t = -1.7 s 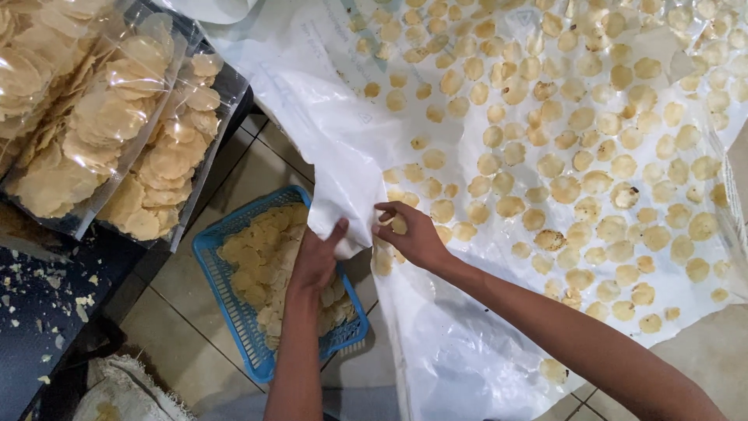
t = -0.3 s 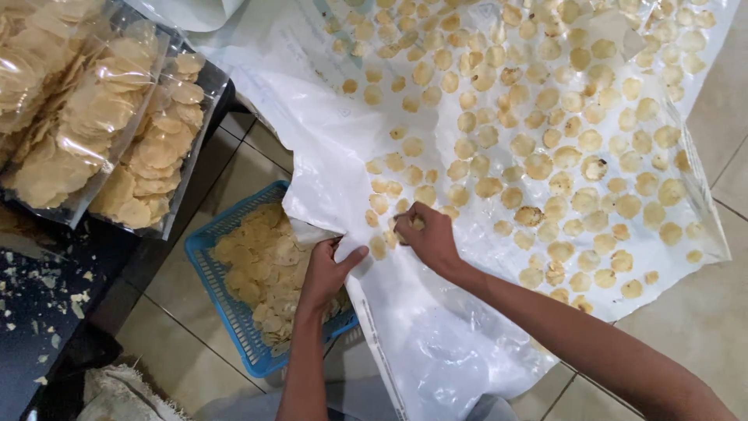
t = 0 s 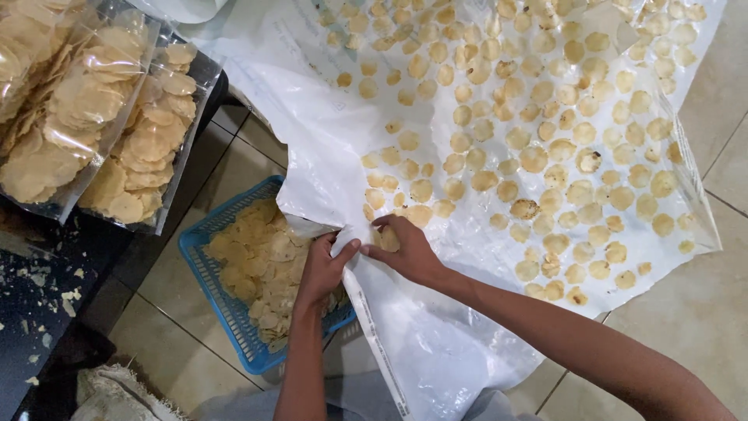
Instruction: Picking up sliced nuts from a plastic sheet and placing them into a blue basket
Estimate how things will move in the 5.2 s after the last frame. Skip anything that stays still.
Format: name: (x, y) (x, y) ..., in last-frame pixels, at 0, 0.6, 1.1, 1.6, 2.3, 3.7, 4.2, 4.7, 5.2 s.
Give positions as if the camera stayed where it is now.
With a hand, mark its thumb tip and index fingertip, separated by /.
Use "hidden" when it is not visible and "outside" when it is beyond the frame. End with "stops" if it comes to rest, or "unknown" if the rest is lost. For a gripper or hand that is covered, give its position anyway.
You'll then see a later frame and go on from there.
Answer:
right hand: (363, 247)/(374, 222) (367, 227)/(369, 206) (399, 203)/(398, 189) (378, 207)/(377, 201) (400, 215)/(403, 210) (400, 244)/(410, 227) (434, 220)/(442, 185) (428, 233)/(433, 209) (445, 219)/(446, 215)

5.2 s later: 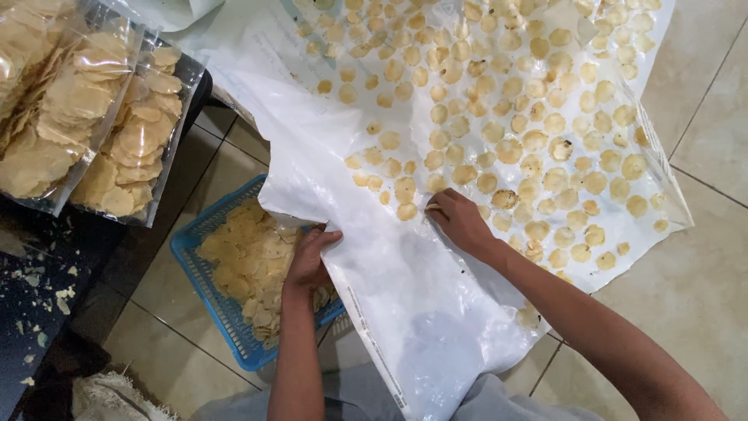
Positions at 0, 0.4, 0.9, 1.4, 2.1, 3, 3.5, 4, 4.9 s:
right hand: (429, 213)/(430, 208) (415, 226)/(395, 208) (411, 213)/(412, 204) (411, 193)/(408, 178) (416, 178)/(415, 167) (396, 184)/(396, 170) (376, 191)/(375, 175) (382, 192)/(374, 183) (362, 173)/(358, 163)

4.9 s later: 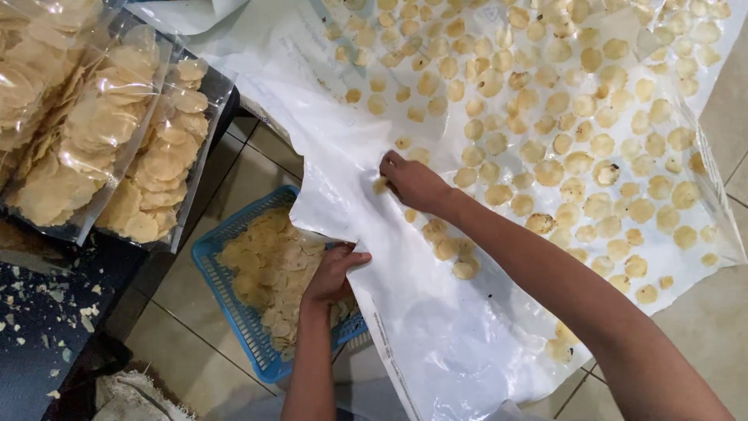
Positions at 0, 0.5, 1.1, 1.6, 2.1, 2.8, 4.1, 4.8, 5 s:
white plastic sheet: (500, 175) (504, 177) (503, 178) (501, 177) (502, 177) (491, 201) (456, 217) (483, 194) (485, 195)
handful of yellow nut slices: (450, 248) (450, 248) (450, 248) (450, 248) (451, 236) (470, 230) (300, 313) (269, 336) (269, 336)
single yellow nut slice: hidden hidden hidden hidden hidden hidden (440, 317) (460, 301) (462, 299)
left hand: (370, 252)/(378, 259) (368, 253)/(377, 260) (371, 253)/(380, 258) (369, 252)/(377, 255) (365, 251)/(365, 237) (402, 354)/(412, 331) (388, 344)/(402, 335) (401, 339)/(404, 320) (400, 341)/(402, 324)
right hand: (388, 184)/(384, 173) (428, 169)/(427, 151) (412, 181)/(403, 167) (423, 226)/(413, 213) (447, 246)/(430, 210) (468, 228)/(470, 207) (301, 310)/(300, 294) (465, 312)/(458, 288) (464, 310)/(467, 288)

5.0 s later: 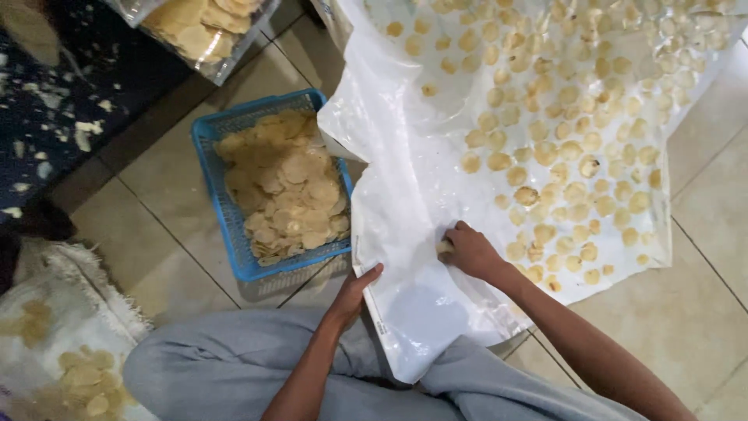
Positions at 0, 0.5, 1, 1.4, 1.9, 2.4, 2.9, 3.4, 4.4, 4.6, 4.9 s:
white plastic sheet: (497, 150) (509, 151) (538, 146) (520, 133) (464, 132) (455, 133) (439, 121) (438, 127) (417, 139) (417, 136) (424, 133)
left hand: (385, 265)/(385, 256) (391, 279)/(384, 256) (431, 187)/(424, 174) (449, 145)/(489, 121) (372, 275)/(357, 270) (358, 253)/(359, 258) (361, 266)/(352, 252) (359, 258)/(357, 252) (358, 263)/(342, 255) (370, 269)/(349, 255) (373, 269)/(377, 265)
right hand: (441, 260)/(447, 242) (396, 210)/(396, 184) (506, 321)/(488, 248) (399, 298)/(411, 237) (361, 234)/(360, 191) (385, 265)/(380, 215) (361, 259)/(351, 232) (379, 261)/(378, 260) (407, 244)/(405, 236) (399, 238)/(405, 211) (386, 253)/(388, 240)

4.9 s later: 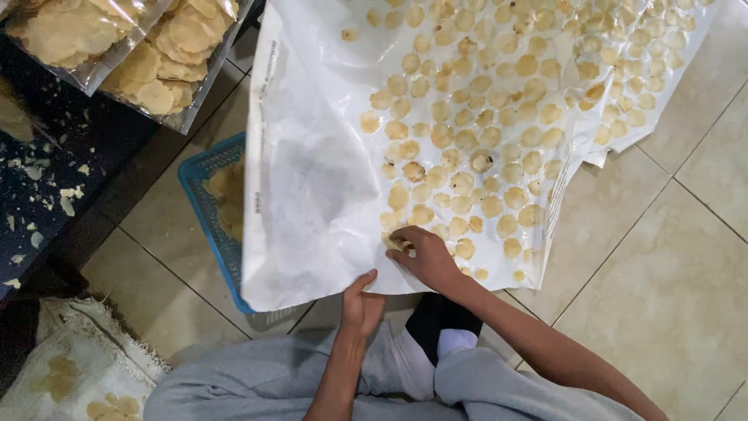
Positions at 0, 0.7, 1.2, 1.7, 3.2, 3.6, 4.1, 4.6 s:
left hand: (381, 269)/(385, 264) (350, 270)/(355, 282) (339, 264)/(316, 258) (340, 263)/(316, 255) (342, 263)/(315, 254) (345, 264)/(315, 253) (346, 263)/(314, 252) (348, 271)/(320, 256)
right hand: (391, 251)/(392, 237) (402, 213)/(405, 191) (387, 235)/(390, 230) (390, 234)/(395, 232) (419, 212)/(416, 200) (409, 260)/(405, 245) (415, 240)/(418, 214) (422, 280)/(422, 262)

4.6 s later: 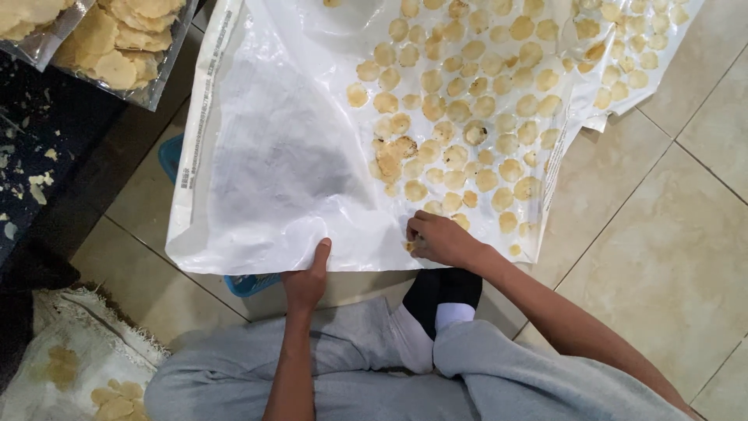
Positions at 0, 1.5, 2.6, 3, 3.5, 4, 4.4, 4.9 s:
small bunch of yellow nut slices: (389, 161) (389, 161) (389, 161) (389, 161) (389, 161) (389, 161) (393, 189) (394, 190)
left hand: (339, 252)/(310, 237) (337, 245)/(302, 236) (325, 252)/(321, 241) (335, 244)/(303, 234) (337, 242)/(306, 235) (337, 236)/(306, 236) (341, 239)/(313, 237) (337, 244)/(305, 234)
right hand: (414, 257)/(414, 239) (422, 231)/(423, 224) (425, 173)/(415, 159) (420, 168)/(421, 165) (421, 154)/(418, 142) (416, 147)/(418, 145) (415, 158)/(408, 153) (438, 162)/(437, 145)

